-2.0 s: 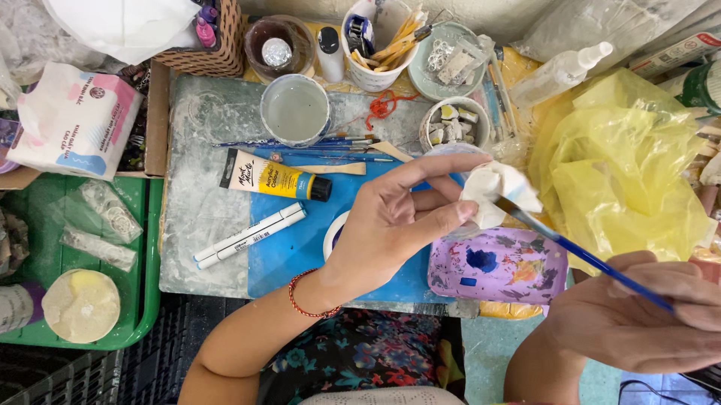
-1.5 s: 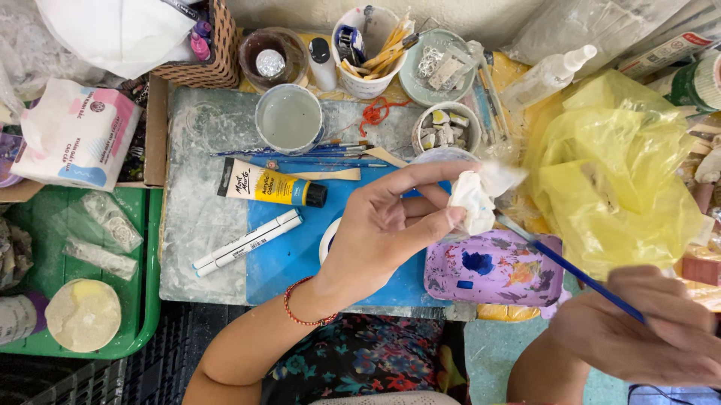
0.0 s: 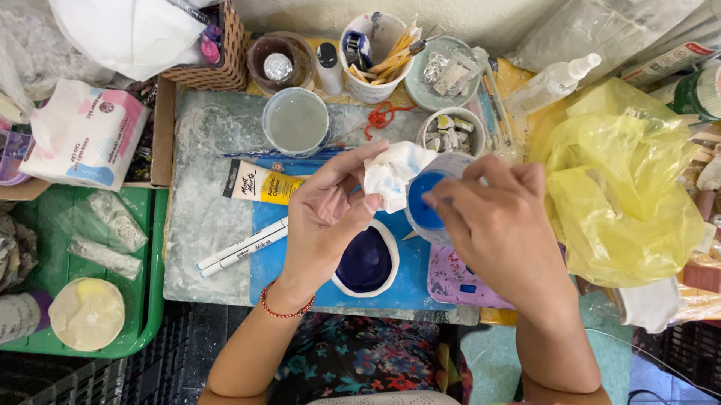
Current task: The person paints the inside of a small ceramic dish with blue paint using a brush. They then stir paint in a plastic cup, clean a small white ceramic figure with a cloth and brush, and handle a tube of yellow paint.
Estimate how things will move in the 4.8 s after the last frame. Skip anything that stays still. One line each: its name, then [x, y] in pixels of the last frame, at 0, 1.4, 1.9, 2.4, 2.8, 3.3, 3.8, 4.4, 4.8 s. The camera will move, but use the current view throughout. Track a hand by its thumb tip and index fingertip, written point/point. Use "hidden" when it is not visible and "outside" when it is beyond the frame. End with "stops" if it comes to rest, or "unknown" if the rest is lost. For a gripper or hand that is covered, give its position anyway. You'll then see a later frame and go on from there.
crumpled white tissue with blue stains: [394, 173] [414, 179] [415, 186] [411, 187] [421, 185] [465, 217] [469, 218] [474, 215] [478, 212]
blue-handled flat paintbrush: hidden [588, 215] [472, 202] [466, 216] [586, 207] [589, 213] [585, 230] [583, 296] [575, 294]
left hand: [382, 201]/[380, 147] [401, 205]/[399, 161] [400, 213]/[402, 172] [400, 211]/[400, 174] [410, 209]/[411, 170] [435, 240]/[446, 197] stops
right hand: [431, 201]/[437, 194] [675, 210]/[639, 216] [455, 202]/[454, 198] [446, 219]/[449, 213] [707, 215]/[642, 221] [709, 215]/[647, 226] outside/[646, 261] outside/[669, 334] outside/[660, 329]

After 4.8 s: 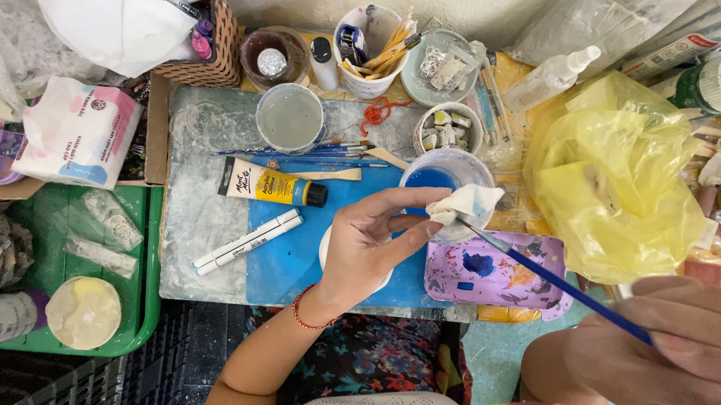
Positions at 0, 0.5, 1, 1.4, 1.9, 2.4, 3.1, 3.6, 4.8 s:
crumpled white tissue with blue stains: [466, 206] [484, 226] [492, 242] [486, 240] [490, 234] [486, 236] [468, 219] [477, 229] [247, 214]
blue-handled flat paintbrush: [563, 286] [518, 256] [533, 272] [556, 280] [522, 251] [550, 263] [556, 260] [550, 270] [449, 264]
left hand: [431, 231]/[437, 194] [449, 247]/[461, 215] [454, 253]/[473, 214] [442, 250]/[464, 211] [453, 252]/[466, 211] [452, 255]/[465, 214] [436, 241]/[442, 199] [439, 245]/[450, 205] [217, 221]/[190, 204]
right hand: [709, 355]/[645, 317] [616, 311]/[578, 281] [630, 322]/[603, 286] [643, 324]/[616, 290] [607, 266]/[581, 265] [638, 273]/[604, 275] [669, 274]/[614, 263] [658, 311]/[604, 286] [456, 296]/[458, 275]

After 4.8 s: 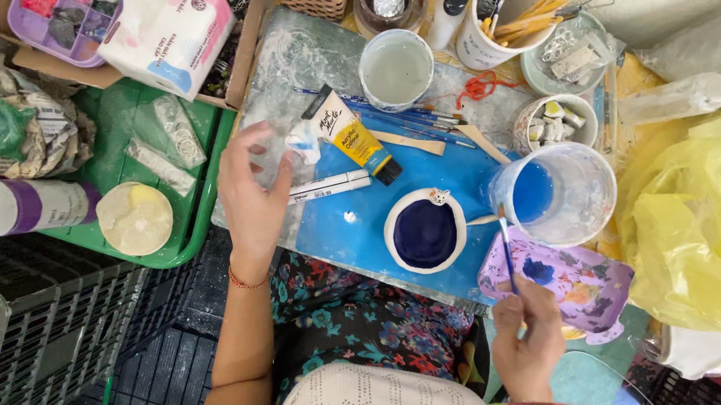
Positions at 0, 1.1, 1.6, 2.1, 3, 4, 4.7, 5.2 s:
blue-handled flat paintbrush: [510, 264] [443, 217] stops
yellow acrylic paint tube: [346, 130] [346, 130] [346, 130] [321, 134] [490, 360] [591, 363] [609, 389] [610, 350]
black paint tube cap: [389, 171] [389, 171] [389, 171] [401, 228] [425, 350] [513, 345] [504, 342] [501, 339]
left hand: [289, 157]/[268, 133] [429, 298]/[415, 217] [435, 289]/[415, 206] [436, 291]/[400, 222] [443, 313]/[445, 337] [524, 331]/[519, 350] [506, 344]/[501, 347] [507, 353]/[496, 333]
right hand: [514, 300]/[525, 281] [489, 306]/[501, 279] [437, 286]/[438, 273] [348, 156]/[359, 136] [446, 359]/[468, 316] [572, 378]/[603, 336] [609, 401]/[599, 379] [599, 327]/[610, 336]

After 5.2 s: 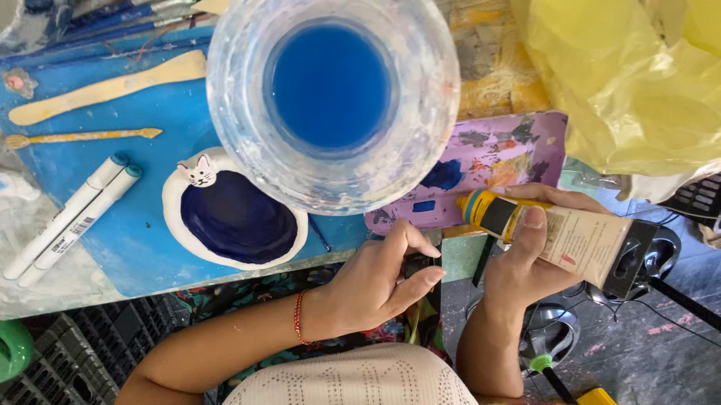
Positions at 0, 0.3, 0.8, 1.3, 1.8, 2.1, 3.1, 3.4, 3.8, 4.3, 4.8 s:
yellow acrylic paint tube: [558, 236] [558, 232] [557, 227] [556, 227] [554, 256] [589, 291] [550, 229] [555, 228] [599, 305] [578, 278] [543, 249]
black paint tube cap: [421, 269] [417, 263] [411, 262] stops
left hand: [436, 276]/[421, 250] [419, 241]/[415, 238] [414, 233]/[413, 248] [416, 233]/[414, 254] [414, 236]/[413, 241] [414, 235]/[414, 241] [416, 234]/[399, 267] [415, 235]/[404, 260] [413, 239]/[414, 242] stops
right hand: [539, 202]/[559, 200] [535, 201]/[559, 192] [537, 197]/[552, 187] [541, 204]/[556, 194] [519, 219]/[559, 213] [579, 261]/[606, 249] [529, 198]/[538, 195] [536, 199]/[540, 197] [586, 274]/[618, 260] [560, 252]/[583, 238] [502, 212]/[539, 202]

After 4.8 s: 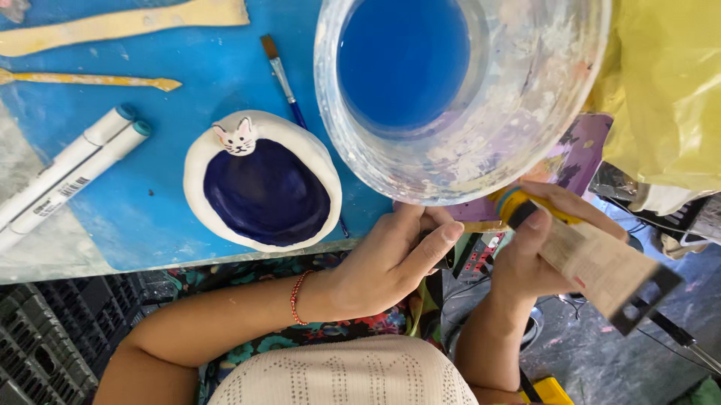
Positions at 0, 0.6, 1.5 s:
yellow acrylic paint tube: [584, 256] [607, 255] [601, 246]
right hand: [549, 215]/[583, 209] [583, 220]/[610, 211] [572, 210]/[626, 203]

